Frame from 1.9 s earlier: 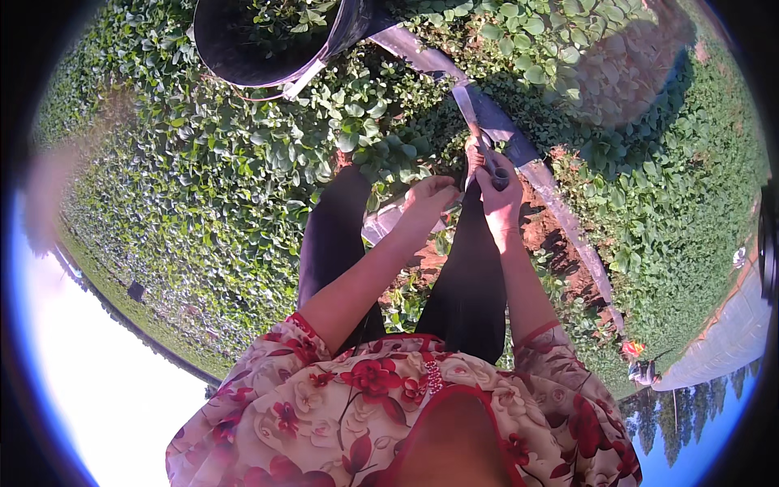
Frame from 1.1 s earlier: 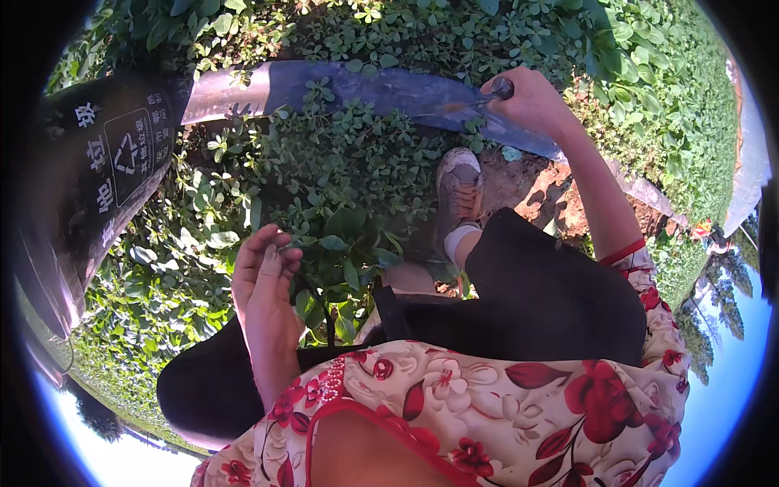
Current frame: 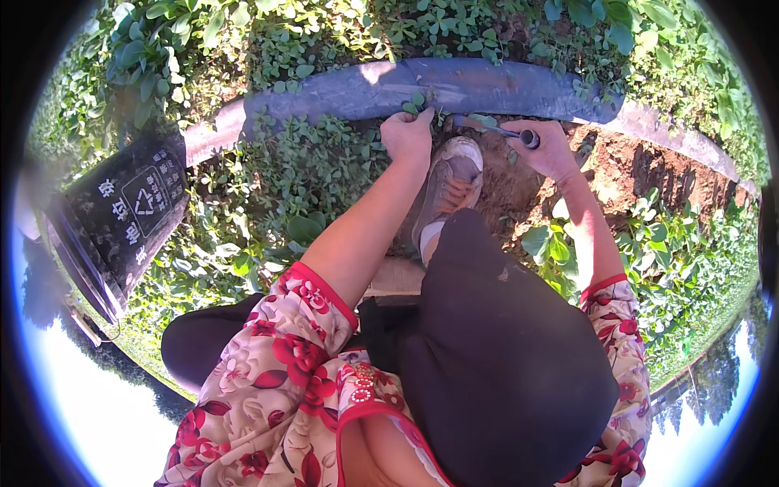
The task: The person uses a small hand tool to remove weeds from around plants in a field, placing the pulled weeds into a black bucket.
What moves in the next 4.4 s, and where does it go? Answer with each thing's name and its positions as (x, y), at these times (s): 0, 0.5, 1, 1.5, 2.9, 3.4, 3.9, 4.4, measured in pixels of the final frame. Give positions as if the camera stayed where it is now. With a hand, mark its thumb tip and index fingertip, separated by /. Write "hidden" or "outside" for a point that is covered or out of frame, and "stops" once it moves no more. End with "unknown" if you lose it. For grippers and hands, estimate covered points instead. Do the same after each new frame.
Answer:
small metal weeding tool: (497, 130) (479, 140) (506, 147) (497, 153) (469, 141) (485, 156) (464, 129) (431, 145)
bunch of green weeds: (417, 105) (403, 125) (423, 112) (422, 123) (425, 127) (397, 134) (395, 138) (393, 143)
left hand: (432, 111)/(422, 124) (404, 134)/(399, 141) (449, 119)/(429, 121) (418, 117)/(415, 125) (425, 122)/(418, 127) (383, 145)/(376, 143) (424, 138)/(410, 121) (396, 148)/(392, 137)
right hand: (514, 142)/(507, 125) (507, 163)/(500, 143) (538, 175)/(529, 155) (524, 185)/(517, 163) (493, 169)/(484, 147) (518, 187)/(507, 167) (488, 146)/(481, 137) (451, 162)/(450, 152)

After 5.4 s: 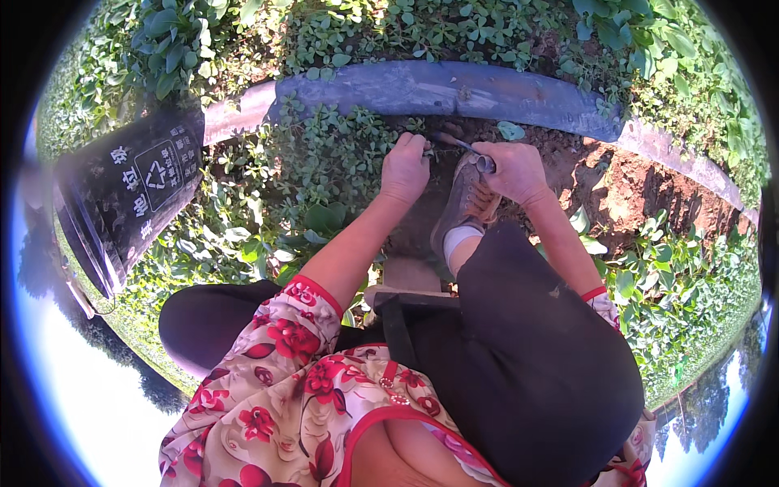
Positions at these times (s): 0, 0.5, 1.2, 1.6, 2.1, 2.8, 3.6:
small metal weeding tool: (460, 145) (473, 161) (480, 162) (461, 172) (511, 170) (501, 153) (458, 178)
bunch of green weeds: (424, 146) (413, 154) (403, 159) (394, 158) (425, 136) (427, 138) (378, 154)
left hand: (421, 155)/(424, 147) (410, 164)/(411, 155) (428, 184)/(417, 168) (407, 172)/(400, 161) (448, 165)/(441, 146) (429, 158)/(429, 147) (375, 183)/(387, 156)
right hand: (486, 163)/(477, 150) (504, 172)/(493, 158) (505, 166)/(500, 156) (484, 184)/(479, 172) (537, 207)/(534, 186) (526, 174)/(521, 162) (502, 188)/(490, 182)

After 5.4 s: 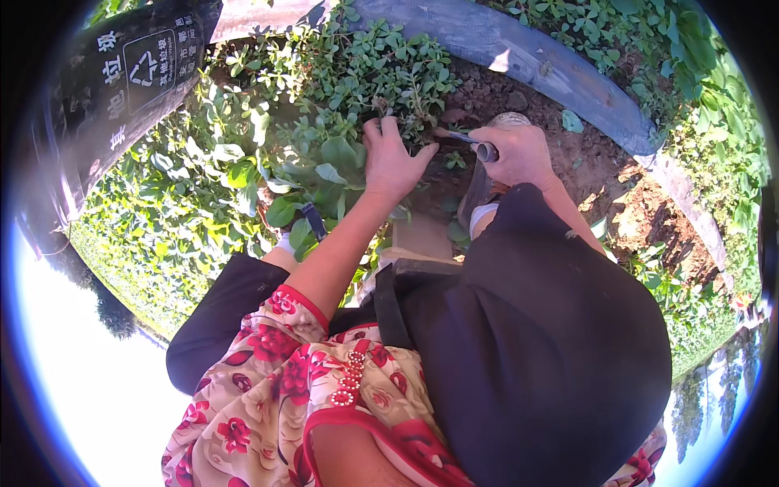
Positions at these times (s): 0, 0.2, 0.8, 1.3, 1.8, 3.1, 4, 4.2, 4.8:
small metal weeding tool: (463, 138) (441, 136) (458, 162) (441, 155) (468, 153) (500, 162) (518, 151) (518, 152) (503, 139)
bunch of green weeds: (404, 117) (400, 123) (406, 137) (406, 136) (395, 125) (440, 142) (447, 116) (448, 112) (410, 114)
left hand: (412, 141)/(397, 124) (393, 137)/(386, 114) (382, 142)/(382, 129) (384, 143)/(382, 130) (382, 143)/(382, 126) (451, 172)/(433, 138) (456, 144)/(443, 125) (464, 147)/(454, 126) (420, 138)/(417, 130)
right hand: (483, 149)/(475, 138) (459, 148)/(455, 139) (492, 187)/(481, 170) (469, 170)/(462, 164) (498, 176)/(491, 165) (524, 181)/(527, 175) (544, 176)/(540, 160) (546, 170)/(542, 161) (547, 168)/(539, 153)

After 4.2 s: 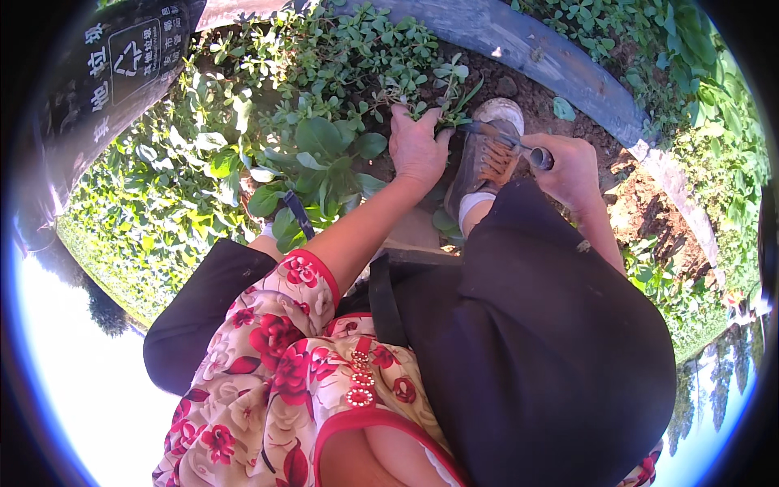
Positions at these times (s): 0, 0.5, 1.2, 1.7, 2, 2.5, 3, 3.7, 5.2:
small metal weeding tool: (505, 139) (489, 125) (498, 134) (460, 152) (451, 152) (442, 156) (477, 100) (451, 91) (459, 76)
bunch of green weeds: (432, 99) (393, 101) (416, 102) (357, 105) (381, 129) (381, 118) (381, 47) (384, 43) (353, 32)
left hand: (448, 134)/(438, 113) (403, 126)/(400, 117) (433, 132)/(426, 118) (359, 140)/(355, 127) (385, 173)/(375, 159) (377, 152)/(377, 136) (380, 81)/(372, 56) (414, 76)/(380, 48) (375, 50)/(363, 44)
right hand: (534, 157)/(529, 148) (535, 155)/(526, 139) (529, 149)/(519, 136) (502, 167)/(496, 158) (486, 167)/(483, 157) (472, 161)/(456, 154) (510, 132)/(504, 117) (464, 106)/(466, 95) (481, 114)/(477, 87)

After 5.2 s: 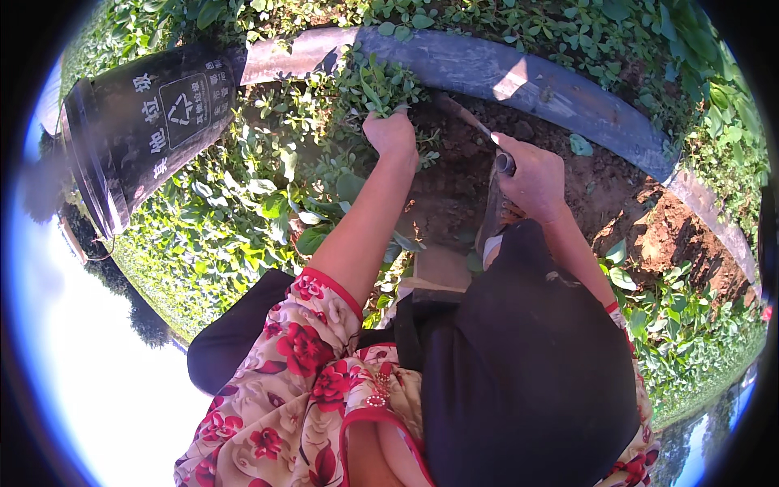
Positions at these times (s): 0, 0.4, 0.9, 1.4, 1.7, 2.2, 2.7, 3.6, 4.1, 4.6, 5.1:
small metal weeding tool: (478, 125) (480, 128) (471, 121) (454, 130) (462, 125) (467, 132) (400, 126) (422, 120) (398, 124) (392, 110) (400, 105)
bunch of green weeds: (385, 88) (381, 88) (377, 90) (362, 96) (336, 99) (325, 105) (341, 105) (336, 101) (329, 95) (316, 105) (290, 124)
left hand: (405, 104)/(395, 98) (400, 106)/(391, 101) (398, 111)/(390, 105) (385, 107)/(379, 100) (358, 109)/(347, 106) (347, 116)/(340, 110) (366, 111)/(347, 114) (359, 107)/(335, 113) (359, 96)/(336, 100) (341, 108)/(330, 109) (314, 124)/(300, 134)
right hand: (501, 160)/(495, 135) (502, 159)/(491, 137) (493, 149)/(485, 130) (476, 153)/(465, 139) (493, 157)/(482, 136) (498, 158)/(484, 141) (422, 148)/(411, 129) (447, 137)/(435, 125) (431, 159)/(416, 136) (413, 122)/(401, 110) (435, 127)/(422, 109)

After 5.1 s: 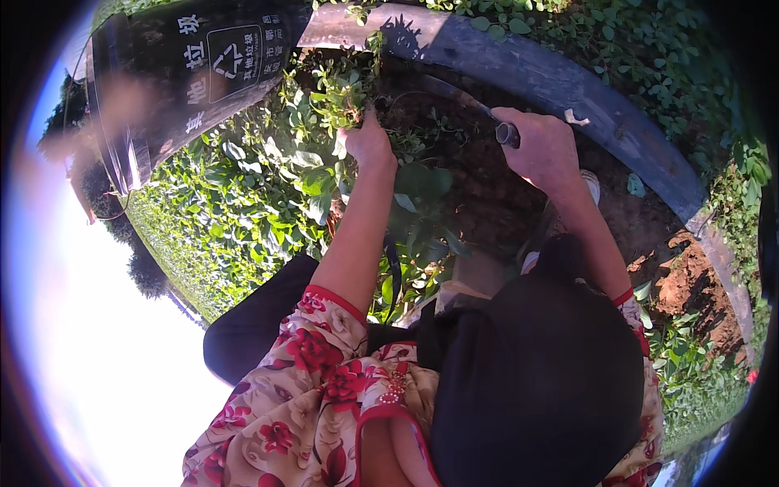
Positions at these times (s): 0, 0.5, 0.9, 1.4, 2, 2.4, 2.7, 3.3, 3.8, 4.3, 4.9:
small metal weeding tool: (476, 105) (470, 125) (468, 124) (420, 131) (536, 163) (488, 145) (509, 154) (481, 156) (459, 139) (500, 181) (479, 166)
bunch of green weeds: (343, 99) (342, 112) (335, 116) (351, 98) (432, 113) (440, 109) (364, 120) (391, 116) (370, 119) (396, 130) (423, 146)
left hand: (371, 104)/(352, 111) (368, 119)/(349, 124) (360, 122)/(341, 136) (384, 103)/(358, 115) (463, 138)/(426, 122) (456, 137)/(430, 116) (388, 130)/(372, 126) (413, 131)/(393, 132) (401, 142)/(384, 133) (407, 159)/(385, 150) (430, 181)/(414, 157)
right hand: (507, 136)/(497, 115) (492, 141)/(481, 125) (498, 148)/(485, 129) (455, 163)/(436, 141) (568, 195)/(562, 173) (511, 171)/(499, 151) (540, 193)/(532, 169) (500, 180)/(488, 162) (490, 162)/(487, 154) (532, 217)/(523, 191) (501, 177)/(490, 166)

